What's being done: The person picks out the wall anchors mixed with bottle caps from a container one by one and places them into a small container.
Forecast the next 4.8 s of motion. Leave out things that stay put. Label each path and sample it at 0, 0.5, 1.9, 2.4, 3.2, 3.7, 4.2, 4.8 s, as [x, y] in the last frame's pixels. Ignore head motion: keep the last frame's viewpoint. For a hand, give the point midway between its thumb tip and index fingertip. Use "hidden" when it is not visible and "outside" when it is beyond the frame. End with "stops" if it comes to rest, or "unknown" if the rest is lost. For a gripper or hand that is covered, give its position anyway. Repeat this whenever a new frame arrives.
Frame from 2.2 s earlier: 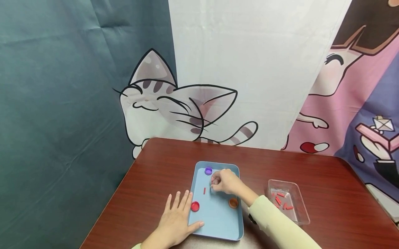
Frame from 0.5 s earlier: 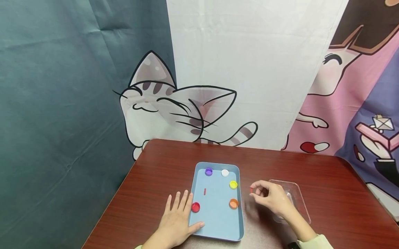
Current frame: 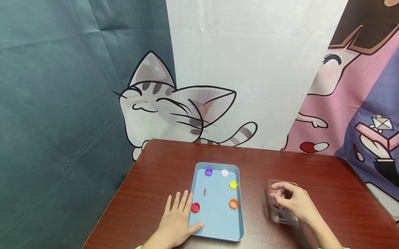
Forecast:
small red wall anchor: [272, 191] [285, 191] [281, 192] stops
right hand: [272, 195] [286, 195] [292, 192] [271, 190] [243, 189] [232, 189] [219, 190] [208, 194]

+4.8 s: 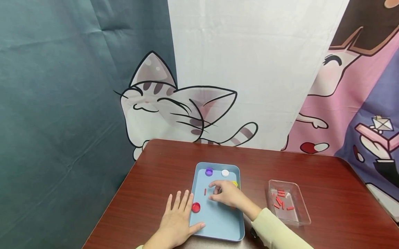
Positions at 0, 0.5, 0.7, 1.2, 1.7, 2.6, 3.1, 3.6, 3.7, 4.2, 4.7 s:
small red wall anchor: [205, 192] [205, 192] [205, 192] [205, 191] [205, 191] [213, 189] [218, 188] [219, 189] [219, 189] [222, 189] [231, 187]
right hand: [209, 194] [205, 195] [205, 195] [204, 195] [204, 195] [212, 193] [217, 192] [218, 193] [219, 193] [221, 193] [230, 191]

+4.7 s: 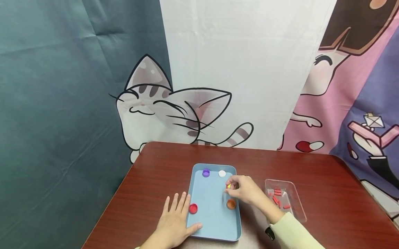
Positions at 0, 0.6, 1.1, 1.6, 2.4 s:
small red wall anchor: [226, 187] [242, 186] [257, 188] [272, 190] [287, 192]
right hand: [226, 191] [242, 190] [256, 191] [270, 193] [287, 196]

